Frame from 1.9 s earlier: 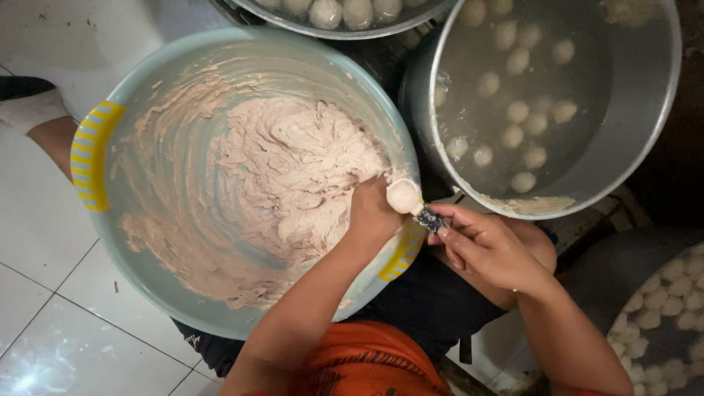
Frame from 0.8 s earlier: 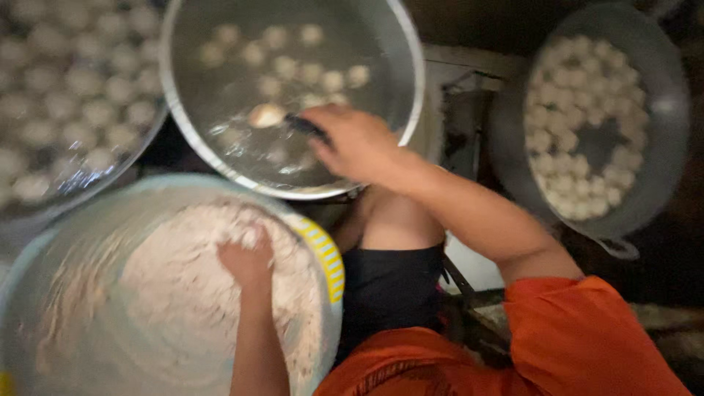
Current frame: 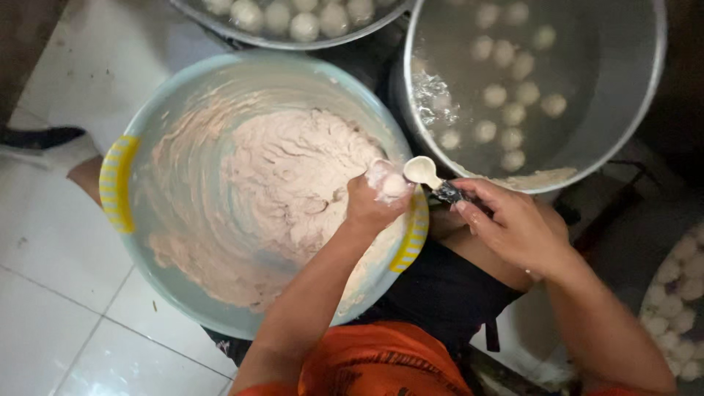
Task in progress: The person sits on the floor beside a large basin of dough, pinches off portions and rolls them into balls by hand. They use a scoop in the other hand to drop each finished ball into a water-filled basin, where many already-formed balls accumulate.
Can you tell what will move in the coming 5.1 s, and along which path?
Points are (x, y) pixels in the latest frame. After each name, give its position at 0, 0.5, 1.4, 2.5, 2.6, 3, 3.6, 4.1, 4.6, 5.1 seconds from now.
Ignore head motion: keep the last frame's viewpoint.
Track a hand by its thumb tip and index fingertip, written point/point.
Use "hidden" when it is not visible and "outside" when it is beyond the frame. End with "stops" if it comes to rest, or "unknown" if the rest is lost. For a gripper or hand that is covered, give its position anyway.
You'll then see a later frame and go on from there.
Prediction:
small white scoop with dark wrapped handle: (438, 185) (447, 174) (429, 198) (425, 198) (433, 189) (473, 115) (438, 181) (475, 145) (436, 180) (482, 141)
pale dough ball: (394, 186) (427, 156) hidden hidden hidden hidden hidden hidden hidden hidden
pale dough ball: hidden hidden hidden hidden hidden hidden (409, 180) (454, 127) hidden hidden
pale dough ball: hidden hidden hidden hidden hidden hidden hidden hidden (409, 179) (460, 127)
left hand: (412, 182)/(397, 174) (393, 177)/(373, 173) (412, 195)/(395, 180) (396, 200)/(366, 183) (354, 170)/(318, 171) (356, 169)/(337, 172) (425, 182)/(416, 176) (395, 170)/(383, 167) (423, 180)/(414, 174) (400, 173)/(382, 172)
right hand: (460, 206)/(451, 178) (472, 198)/(458, 170) (457, 215)/(439, 188) (454, 218)/(433, 194) (462, 209)/(440, 184) (493, 143)/(491, 107) (464, 207)/(457, 177) (493, 173)/(486, 143) (464, 206)/(455, 173) (498, 173)/(490, 138)

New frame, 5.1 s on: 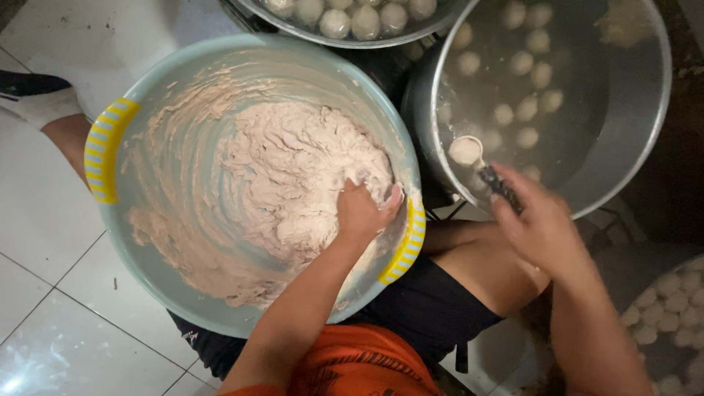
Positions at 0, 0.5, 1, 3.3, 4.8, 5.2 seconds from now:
small white scoop with dark wrapped handle: (483, 168) (432, 202) (434, 214) hidden (447, 202) (421, 216)
pale dough ball: hidden (401, 194) (417, 196) hidden hidden hidden
pale dough ball: hidden hidden hidden hidden (381, 200) (403, 200)
left hand: (397, 186)/(380, 181) (414, 194)/(404, 190) (276, 141)/(264, 143) (410, 171)/(392, 161) (401, 192)/(386, 190) (396, 203)/(379, 193)
right hand: (494, 201)/(491, 166) (455, 230)/(450, 198) (452, 240)/(439, 210) unknown

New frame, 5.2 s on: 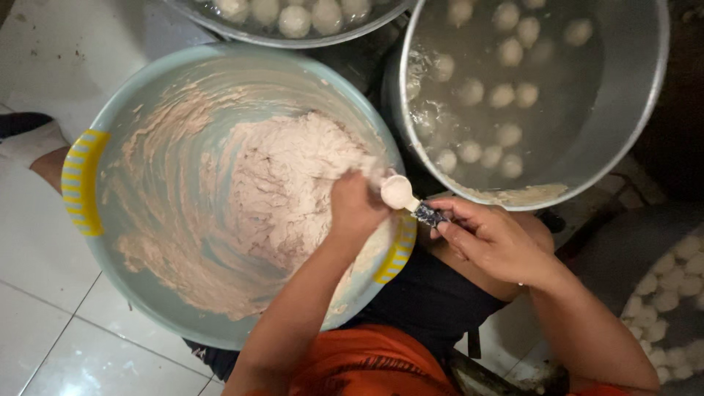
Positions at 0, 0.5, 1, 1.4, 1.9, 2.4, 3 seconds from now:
small white scoop with dark wrapped handle: (416, 207) (479, 166) (418, 206) (459, 127) (440, 180) (440, 173) (428, 190)
pale dough ball: hidden (373, 193) (398, 190) (435, 115) hidden hidden hidden
pale dough ball: hidden hidden hidden hidden (383, 188) (421, 153) hidden
left hand: (392, 194)/(373, 187) (390, 183)/(380, 186) (392, 176)/(367, 177) (380, 174)/(360, 173) (404, 176)/(393, 172) (388, 177)/(371, 176) (406, 182)/(396, 181)
right hand: (441, 227)/(425, 201) (483, 192)/(483, 158) (444, 225)/(427, 201) (474, 156)/(475, 127) (463, 203)/(459, 184) (464, 201)/(453, 177) (453, 222)/(446, 187)

